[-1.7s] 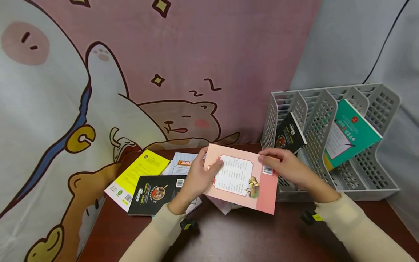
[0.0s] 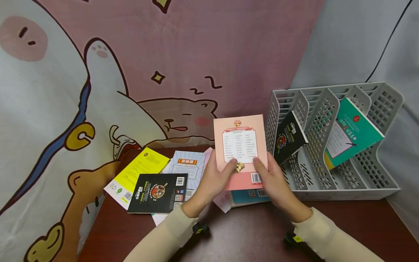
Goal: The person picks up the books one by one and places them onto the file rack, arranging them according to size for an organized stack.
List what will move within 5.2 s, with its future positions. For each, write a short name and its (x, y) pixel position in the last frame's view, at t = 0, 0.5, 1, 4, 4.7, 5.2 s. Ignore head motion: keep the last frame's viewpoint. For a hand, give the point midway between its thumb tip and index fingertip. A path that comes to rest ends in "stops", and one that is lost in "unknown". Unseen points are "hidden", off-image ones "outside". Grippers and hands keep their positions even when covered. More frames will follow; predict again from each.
peach-pink book: (240, 151) (241, 155) (244, 160) (356, 129) (322, 131) (314, 130)
left hand: (234, 153) (235, 156) (237, 159) (278, 174) (280, 175) (281, 176)
right hand: (257, 154) (258, 157) (267, 145) (384, 111) (335, 112) (322, 114)

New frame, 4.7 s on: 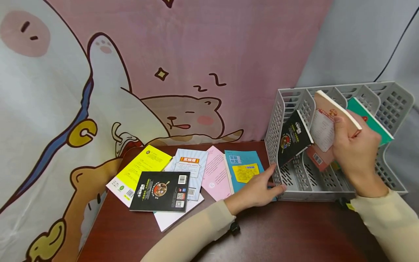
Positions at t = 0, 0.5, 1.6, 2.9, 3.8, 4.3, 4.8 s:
peach-pink book: (329, 131) (320, 130) (314, 141) (323, 137) stops
left hand: (284, 175) (285, 176) (284, 176) (265, 163) (238, 158) (233, 162) (233, 167)
right hand: (343, 112) (328, 114) (326, 124) (294, 149) (254, 168) (253, 175) (255, 175)

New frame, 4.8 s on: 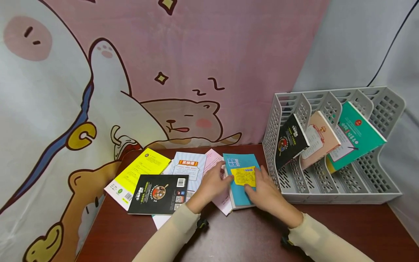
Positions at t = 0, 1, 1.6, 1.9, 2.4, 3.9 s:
blue book with yellow label: (244, 179) (241, 176) (240, 173) (242, 162) (241, 152) (249, 170)
left hand: (231, 170) (227, 171) (229, 167) (230, 161) (233, 151) (246, 163)
right hand: (253, 178) (259, 164) (253, 167) (258, 159) (258, 153) (258, 142)

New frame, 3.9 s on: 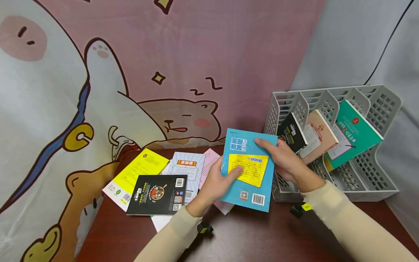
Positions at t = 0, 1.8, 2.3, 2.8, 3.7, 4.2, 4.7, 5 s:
blue book with yellow label: (247, 170) hidden hidden (352, 130) (329, 124) (334, 122) (317, 127) (317, 128)
left hand: (244, 162) (278, 176) (281, 176) stops

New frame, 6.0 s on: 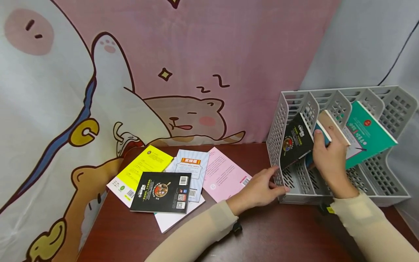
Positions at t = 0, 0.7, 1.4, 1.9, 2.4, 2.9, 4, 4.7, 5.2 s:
blue book with yellow label: (317, 138) (327, 141) stops
black book with round emblem: (160, 191) (160, 191) (160, 191) (160, 191) (160, 191) (160, 191) (163, 193) (179, 184) (209, 173)
left hand: (287, 178) (287, 178) (272, 169) (239, 169) (199, 173) (165, 174) (142, 181) (159, 171) (189, 161)
right hand: (323, 127) (332, 122) (299, 149) (257, 176) (219, 191) (196, 190) (189, 187) (199, 173) (230, 161)

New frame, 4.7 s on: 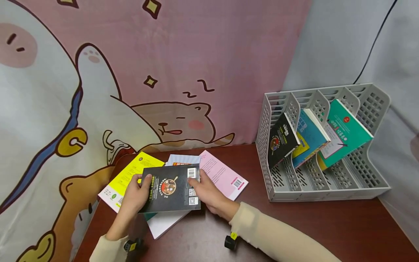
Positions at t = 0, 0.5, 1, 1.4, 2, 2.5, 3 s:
black book with round emblem: (169, 188) (198, 175) (217, 183) (219, 201) (220, 181) (227, 157) (227, 160)
left hand: (150, 176) (179, 164) (202, 164) (211, 173) (199, 151) (221, 156) (221, 158)
right hand: (189, 176) (219, 162) (239, 166) (227, 184) (232, 172) (242, 156) (241, 152)

